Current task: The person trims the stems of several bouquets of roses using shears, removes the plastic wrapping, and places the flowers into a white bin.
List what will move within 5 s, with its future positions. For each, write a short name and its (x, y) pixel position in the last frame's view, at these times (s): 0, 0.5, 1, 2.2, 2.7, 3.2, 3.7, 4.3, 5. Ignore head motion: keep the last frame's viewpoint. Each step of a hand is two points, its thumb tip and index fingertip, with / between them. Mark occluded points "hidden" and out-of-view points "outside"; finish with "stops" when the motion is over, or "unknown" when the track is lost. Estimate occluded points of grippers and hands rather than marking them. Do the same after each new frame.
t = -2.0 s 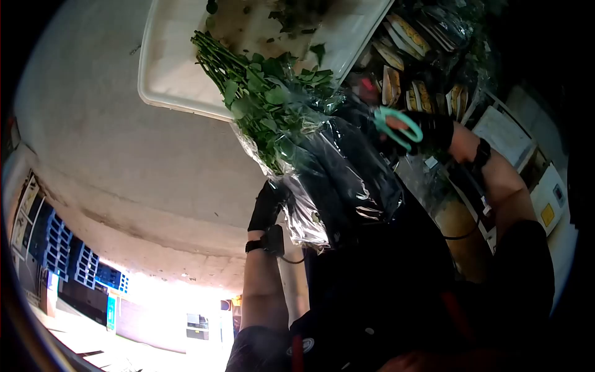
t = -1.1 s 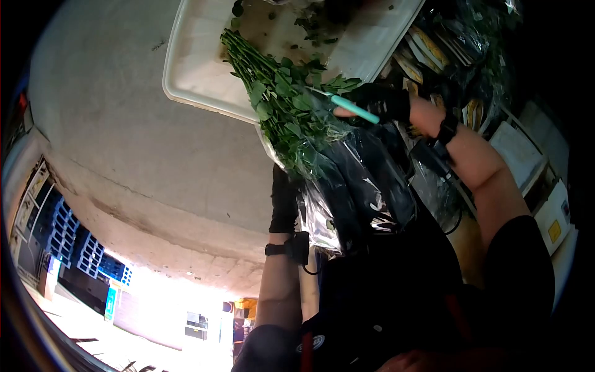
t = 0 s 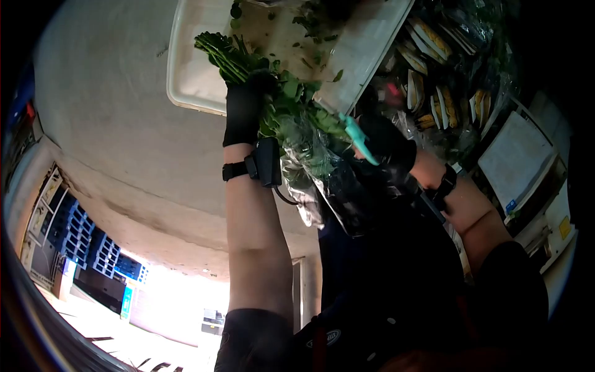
teal-handled shears: (353, 132) (342, 127) (340, 197) outside outside hidden (415, 284) hidden hidden
leafy rose bunch in loosened wrap: (299, 130) (284, 137) (258, 213) (188, 278) (171, 316) (163, 346) (149, 291) (151, 230) (274, 120)
left hand: (270, 77)/(266, 77) (255, 108)/(257, 100) (189, 260)/(190, 248) unknown
right hand: (361, 119)/(356, 134) (343, 144)/(349, 133) (337, 214)/(336, 198) outside outside unknown

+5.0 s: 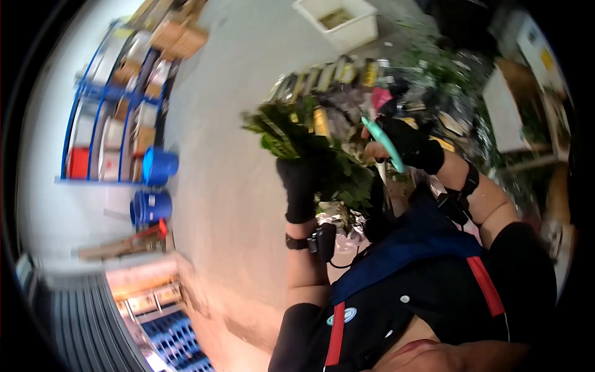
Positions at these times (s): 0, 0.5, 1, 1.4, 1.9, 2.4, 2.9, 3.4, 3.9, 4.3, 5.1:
teal-handled shears: (379, 139) (478, 140) (474, 115) (472, 113) (462, 114) (459, 139) (432, 150) (424, 159) (408, 148) (378, 170) (346, 198)
leafy rose bunch in loosened wrap: (333, 167) (421, 108) (456, 97) (448, 104) (448, 104) (448, 104) (448, 104) (448, 104) (448, 104) (448, 104) hidden
wrapped yellow rose bunch: (324, 126) (324, 126) (324, 126) (324, 126) (324, 126) (324, 126) (326, 127) (337, 133) (344, 154) (347, 203) hidden
left hand: (320, 149)/(316, 141) (451, 48)/(455, 48) (467, 48)/(460, 45) (399, 95)/(395, 97) (361, 100)/(351, 99) (319, 124)/(301, 120) (316, 126)/(304, 124) (333, 130)/(323, 131) (339, 163)/(331, 168) (344, 230)/(342, 228) unknown
right hand: (368, 157)/(370, 141) (471, 147)/(478, 136) (477, 111)/(476, 111) (472, 111)/(472, 111) (463, 118)/(464, 109) (459, 145)/(461, 134) (433, 157)/(434, 148) (425, 164)/(426, 157) (406, 152)/(409, 150) (383, 164)/(379, 171) (340, 194)/(342, 200)

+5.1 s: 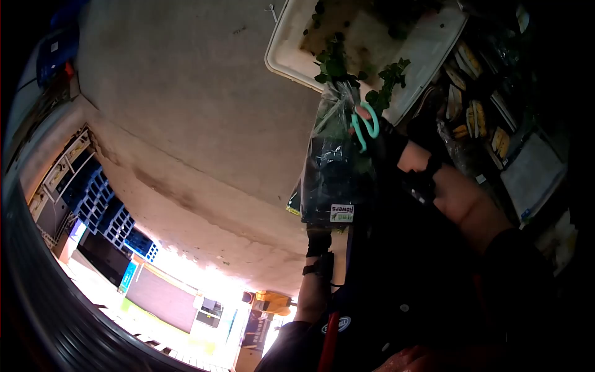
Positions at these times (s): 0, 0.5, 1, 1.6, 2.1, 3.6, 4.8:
teal-handled shears: (363, 121) (413, 138) (389, 157) (387, 159) (390, 148) (410, 128) (418, 100)
right hand: (357, 107)/(352, 114) (416, 135)/(403, 129) (390, 138)/(379, 150) (389, 140)/(377, 157) (384, 138)/(377, 141) (408, 140)/(412, 132) (421, 103)/(425, 88)

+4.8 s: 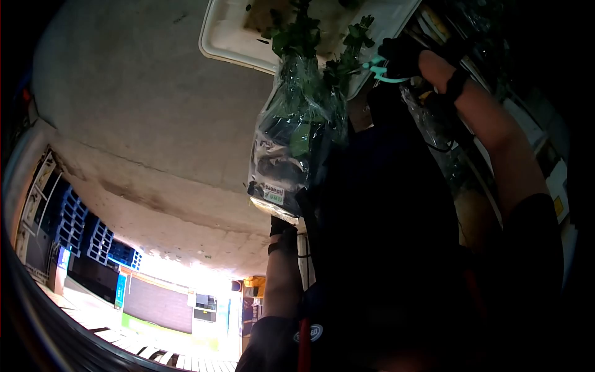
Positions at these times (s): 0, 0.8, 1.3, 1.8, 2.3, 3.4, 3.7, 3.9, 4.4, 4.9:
teal-handled shears: (377, 69) (398, 83) (402, 52) (388, 43) (350, 14) (329, 7) (329, 16) (340, 20) (339, 118) (460, 182)
wrapped yellow rose bunch: hidden hidden hidden hidden hidden hidden hidden hidden (297, 131) (321, 184)
right hand: (381, 71)/(385, 55) (403, 88)/(400, 76) (405, 58)/(411, 52) (396, 46)/(402, 41) (358, 19)/(366, 3) (334, 4)/outside (332, 12)/(334, 4) (346, 26)/(354, 12) (359, 116)/(354, 103) (472, 180)/(467, 168)

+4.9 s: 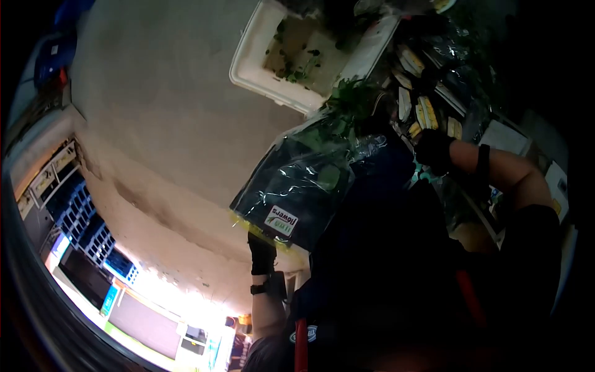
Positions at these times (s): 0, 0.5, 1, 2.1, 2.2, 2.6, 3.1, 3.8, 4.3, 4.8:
teal-handled shears: (420, 171) (457, 161) (456, 207) (424, 194) (415, 189) (399, 164) (397, 117) (374, 35) (373, 35) (355, 99)
wrapped yellow rose bunch: (305, 177) (347, 169) (516, 108) hidden hidden hidden hidden hidden hidden hidden
wrapped yellow rose bunch: hidden outside outside outside outside outside outside (325, 29) (331, 41) (336, 75)
left hand: (270, 230)/(266, 224) (257, 254)/(252, 230) (492, 130)/(488, 122) outside outside outside outside (356, 47)/(346, 53) (361, 63)/(353, 60) (341, 135)/(336, 122)
right hand: (431, 168)/(425, 159) (460, 170)/(460, 165) (454, 214)/(455, 214) (420, 198)/(425, 200) (410, 194)/(416, 197) (392, 170)/(398, 167) (391, 126)/(400, 122) (371, 39)/(374, 36) (371, 37)/(373, 34) (363, 85)/(355, 87)

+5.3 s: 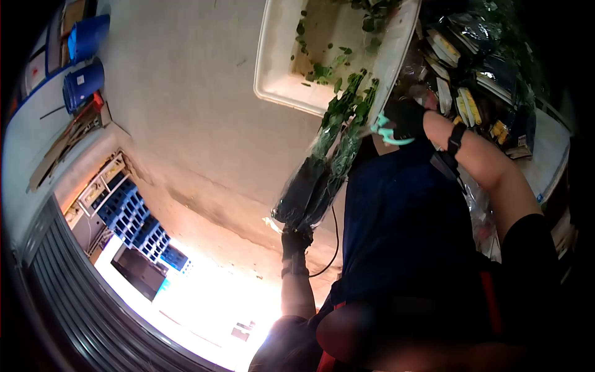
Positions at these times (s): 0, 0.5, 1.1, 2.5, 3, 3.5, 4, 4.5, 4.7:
teal-handled shears: (385, 130) (350, 127) (347, 125) (321, 146) (379, 117) (368, 125) (368, 126) (346, 150) (351, 149)
wrapped yellow rose bunch: (321, 167) (317, 167) (312, 165) (306, 165) (316, 158) stops
left hand: (292, 219)/(299, 213) (301, 218)/(302, 216) (301, 217)/(295, 208) (290, 210)/(288, 202) (295, 211)/(292, 209) (293, 213)/(291, 209) (294, 214)/(293, 208) (291, 207)/(293, 205) (292, 209)/(293, 207)
right hand: (393, 135)/(389, 118) (356, 128)/(352, 114) (354, 125)/(350, 115) (324, 151)/(330, 139) (381, 122)/(379, 108) (376, 129)/(376, 115) (373, 132)/(371, 116) (353, 151)/(352, 137) (357, 153)/(354, 139)

